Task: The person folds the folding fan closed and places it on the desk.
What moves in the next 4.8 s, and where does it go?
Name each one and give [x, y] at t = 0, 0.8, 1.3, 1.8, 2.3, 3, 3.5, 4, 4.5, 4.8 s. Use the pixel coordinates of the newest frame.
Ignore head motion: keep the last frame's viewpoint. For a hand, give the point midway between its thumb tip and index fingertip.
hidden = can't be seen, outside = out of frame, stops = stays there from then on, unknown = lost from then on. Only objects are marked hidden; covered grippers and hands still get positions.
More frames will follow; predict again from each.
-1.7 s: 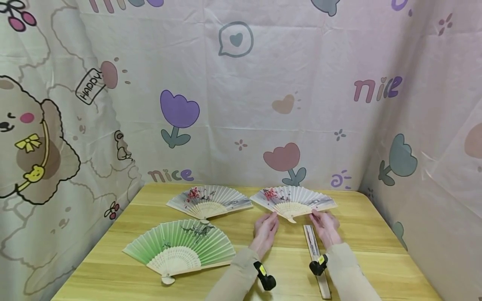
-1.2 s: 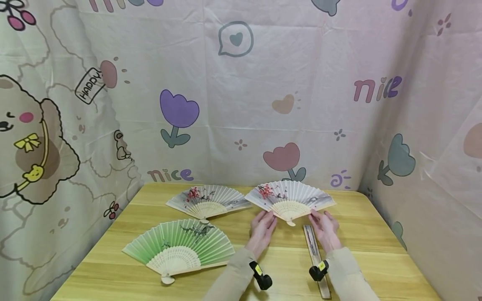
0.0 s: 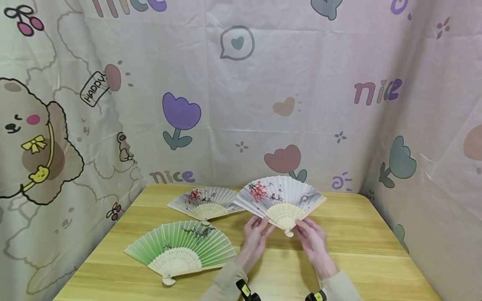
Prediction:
white folding fan with red blossoms: [281, 201] [276, 205] [273, 212] [273, 217] [271, 221] [270, 223] [270, 226] [270, 229] stops
left hand: [263, 217] [253, 224] [247, 231] [245, 233] [243, 237] [245, 237] [247, 236] [248, 238] [250, 239] [251, 241]
right hand: [294, 221] [285, 230] [285, 238] [285, 245] [284, 247] [284, 249] [285, 249] [284, 251] [281, 252] [281, 254]

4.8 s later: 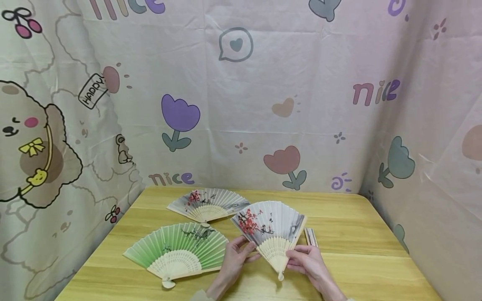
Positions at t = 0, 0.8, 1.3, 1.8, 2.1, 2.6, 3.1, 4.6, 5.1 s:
white folding fan with red blossoms: [270, 233] [268, 235] [268, 237] [269, 237] [268, 238] [268, 239] [268, 240] stops
right hand: [281, 255] [278, 254] [277, 255] [277, 256] [275, 256] [275, 258] [274, 259] [272, 264] [271, 268]

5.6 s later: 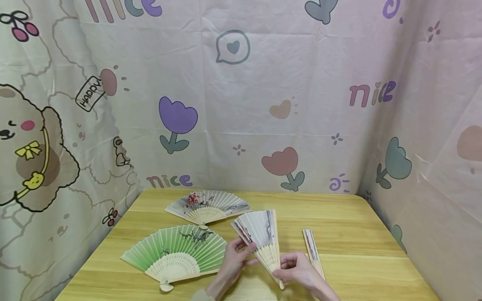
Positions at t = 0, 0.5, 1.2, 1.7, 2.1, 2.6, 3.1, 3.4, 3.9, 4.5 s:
white folding fan with red blossoms: [262, 242] [263, 243] [263, 245] [262, 246] [262, 247] [261, 248] [261, 250] [261, 251] stops
right hand: [271, 276] [272, 279] [271, 283] [269, 283] [269, 284] [269, 285] [268, 288] [269, 291] stops

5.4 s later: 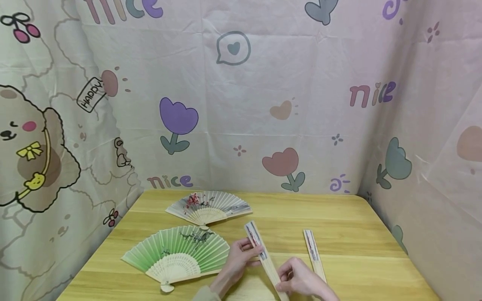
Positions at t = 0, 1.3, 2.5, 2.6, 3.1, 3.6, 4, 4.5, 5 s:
white folding fan with red blossoms: [264, 258] [291, 254] [295, 260] stops
left hand: [258, 247] [282, 238] [287, 243] [285, 243] [280, 240] [267, 236] [235, 230] [183, 230] [151, 246]
right hand: [275, 293] [293, 281] [298, 284] [298, 284] [296, 271] [281, 256] [261, 251] [237, 255] [228, 261]

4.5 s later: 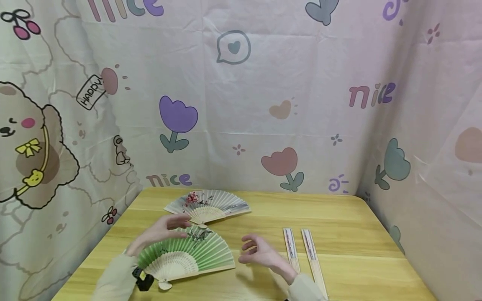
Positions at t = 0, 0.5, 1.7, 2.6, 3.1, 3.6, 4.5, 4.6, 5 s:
green folding fan: [178, 252] [178, 252] [177, 254] [177, 255] [176, 253] [180, 250] [181, 238] [182, 236] [193, 219]
left hand: [181, 229] [149, 244] [133, 254] [130, 254] [128, 251] [129, 246] [128, 229] [128, 228] [134, 219]
right hand: [236, 254] [226, 260] [224, 264] [223, 267] [223, 266] [225, 262] [225, 249] [226, 248] [232, 235]

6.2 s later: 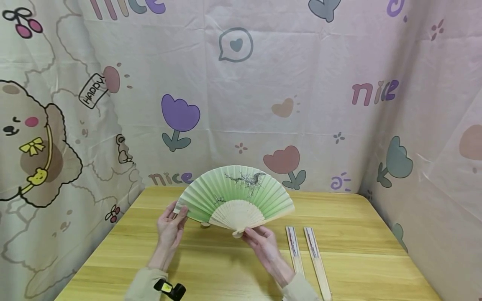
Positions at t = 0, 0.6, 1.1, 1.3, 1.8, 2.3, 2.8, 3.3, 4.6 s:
green folding fan: [235, 197] [250, 197] [251, 198] [251, 199] [249, 202] [248, 205] [247, 209] [248, 210] [244, 217]
left hand: [177, 206] [197, 208] [221, 218] [223, 220] [224, 223] [224, 223] [224, 223] [224, 223] [229, 225]
right hand: [242, 230] [253, 228] [254, 228] [256, 228] [256, 229] [255, 232] [254, 235] [253, 238] [248, 245]

